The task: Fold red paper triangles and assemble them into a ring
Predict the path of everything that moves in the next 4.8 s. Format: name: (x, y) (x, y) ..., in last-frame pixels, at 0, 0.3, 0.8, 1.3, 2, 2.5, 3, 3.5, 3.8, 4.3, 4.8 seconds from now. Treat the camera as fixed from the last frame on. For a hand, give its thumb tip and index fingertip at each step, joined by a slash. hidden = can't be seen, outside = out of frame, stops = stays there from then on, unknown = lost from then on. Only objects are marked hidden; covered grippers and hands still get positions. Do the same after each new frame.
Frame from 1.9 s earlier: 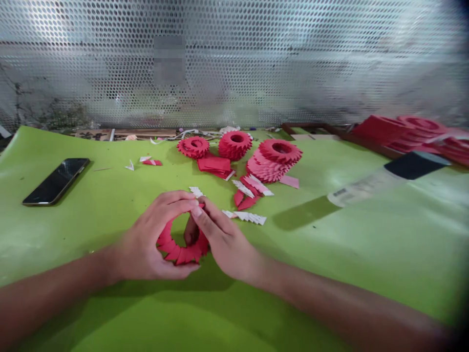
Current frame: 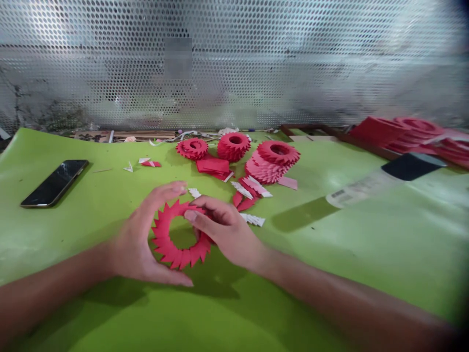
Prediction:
red paper ring: (182, 235) (185, 237) (186, 236) (183, 228) (183, 230) (185, 239) (180, 232) (184, 235) (184, 236) (183, 225) (183, 235)
left hand: (192, 282)/(185, 190) (198, 274)/(202, 200) (193, 289)/(190, 192) (200, 274)/(191, 194) (198, 271)/(191, 194) (199, 278)/(197, 200) (196, 264)/(190, 191) (196, 268)/(195, 196) (197, 265)/(197, 196) (197, 264)/(185, 187) (195, 264)/(196, 199)
right hand: (182, 211)/(182, 219) (180, 209)/(181, 218) (183, 216)/(189, 231) (187, 203)/(189, 223) (186, 204)/(191, 226) (181, 210)/(188, 230) (185, 202)/(193, 228) (190, 201)/(186, 215) (189, 204)/(183, 216) (190, 203)/(192, 220) (182, 208)/(186, 220)

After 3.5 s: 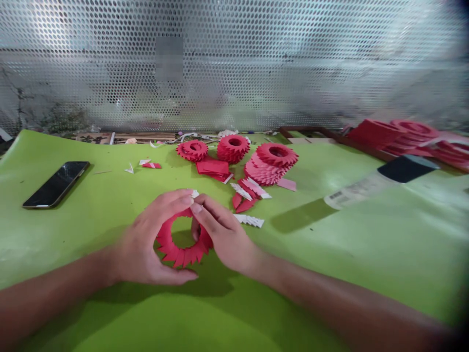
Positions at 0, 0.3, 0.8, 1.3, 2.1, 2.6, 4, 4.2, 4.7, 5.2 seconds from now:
red paper ring: (184, 236) (184, 236) (184, 225) (183, 236) (182, 228) (187, 243) (200, 197) (205, 160) (227, 144) (235, 143)
left hand: (196, 269)/(195, 198) (197, 265)/(197, 198) (197, 265)/(185, 188) (195, 265)/(196, 200) (197, 264)/(188, 191) (201, 270)/(201, 202) (184, 251)/(175, 179) (180, 219)/(183, 185) (181, 231)/(193, 214) (178, 233)/(186, 230)
right hand: (190, 202)/(186, 216) (189, 205)/(184, 218) (190, 204)/(192, 221) (182, 209)/(186, 222) (188, 202)/(190, 220) (183, 210)/(184, 224) (206, 180)/(209, 195) (213, 155)/(219, 167) (200, 143)/(206, 144) (246, 182)/(247, 182)

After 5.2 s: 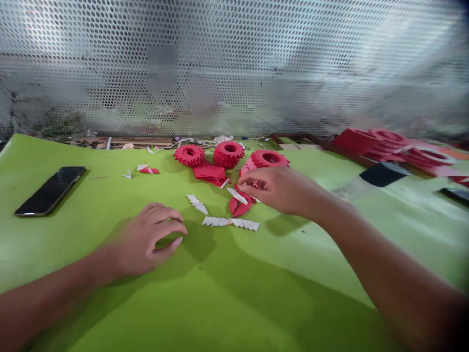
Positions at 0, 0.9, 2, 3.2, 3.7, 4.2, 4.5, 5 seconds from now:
strip of red paper triangles: hidden hidden hidden (262, 210) (192, 198) (188, 224) (188, 224) (180, 215)
strip of red paper triangles: hidden hidden hidden (281, 207) (199, 197) (210, 206) (224, 195) (224, 196)
strip of red paper triangles: hidden (252, 234) (252, 234) (269, 223) (200, 210) (191, 229) stops
strip of red paper triangles: hidden hidden hidden (281, 224) (202, 207) (213, 229) (208, 223) (208, 223)
strip of white paper triangles: (237, 196) (237, 196) (241, 209) (242, 211) hidden hidden hidden hidden
left hand: (177, 238)/(184, 235) (173, 236)/(183, 237) (172, 238)/(183, 238) (172, 235)/(184, 238) (158, 217)/(173, 218) (165, 221)/(177, 219) (186, 231)/(184, 215) (181, 218)/(180, 218)
right hand: (242, 187)/(242, 186) (265, 179)/(262, 182) (232, 195)/(244, 201) (251, 221)/(261, 224) (185, 201)/(191, 206) (192, 221)/(194, 209) (215, 196)/(212, 203) (217, 192)/(220, 201)

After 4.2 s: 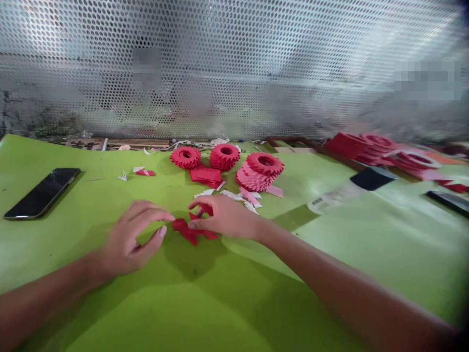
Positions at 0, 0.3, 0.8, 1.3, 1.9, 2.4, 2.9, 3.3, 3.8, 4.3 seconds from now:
strip of red paper triangles: (183, 227) (183, 227) (175, 218) (159, 212) (158, 219) (166, 226) (167, 236) (167, 225) (164, 223) (175, 238)
strip of red paper triangles: (205, 208) (220, 198) (219, 199) (216, 202) (206, 207) (205, 210) (208, 220) (209, 213) (206, 222) (196, 240)
left hand: (160, 224)/(172, 222) (182, 233)/(180, 217) (176, 221)/(175, 221) (160, 213)/(148, 221) (169, 230)/(158, 221) (173, 218)/(172, 217) (173, 242)/(180, 234) (172, 225)/(174, 225) (173, 225)/(181, 217) (182, 244)/(186, 244)
right hand: (188, 224)/(190, 211) (210, 199)/(208, 206) (212, 195)/(215, 204) (202, 207)/(209, 201) (203, 202)/(205, 202) (200, 213)/(203, 208) (204, 223)/(199, 218) (206, 212)/(199, 200) (198, 225)/(189, 222) (196, 238)/(191, 234)

